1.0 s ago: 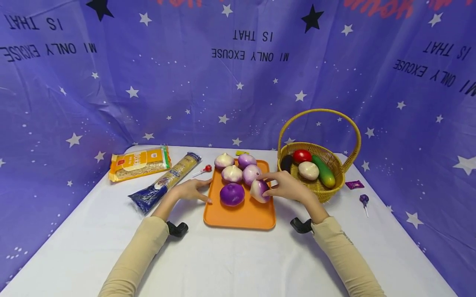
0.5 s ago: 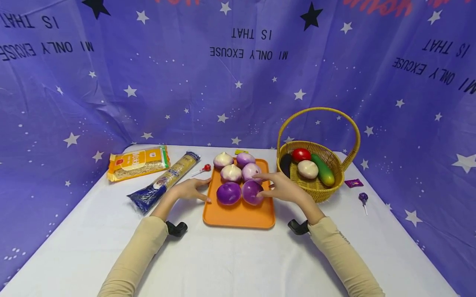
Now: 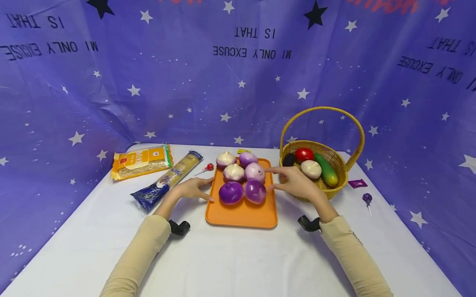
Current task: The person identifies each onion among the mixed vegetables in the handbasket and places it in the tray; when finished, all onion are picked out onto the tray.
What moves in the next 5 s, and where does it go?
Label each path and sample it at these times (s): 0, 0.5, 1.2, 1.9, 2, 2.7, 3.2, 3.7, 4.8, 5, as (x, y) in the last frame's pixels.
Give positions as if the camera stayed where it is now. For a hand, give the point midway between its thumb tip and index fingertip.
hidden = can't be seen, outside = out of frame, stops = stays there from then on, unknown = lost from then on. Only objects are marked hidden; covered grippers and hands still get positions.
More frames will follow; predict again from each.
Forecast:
white onion: (311, 169) (311, 169) (311, 169) (311, 169) (311, 169) (311, 170) (310, 167) (305, 166) (263, 202) (259, 207)
right hand: (266, 180) (293, 170) (309, 165) (306, 166) (306, 167) (307, 168) (307, 165) (303, 165) (262, 202) (256, 206)

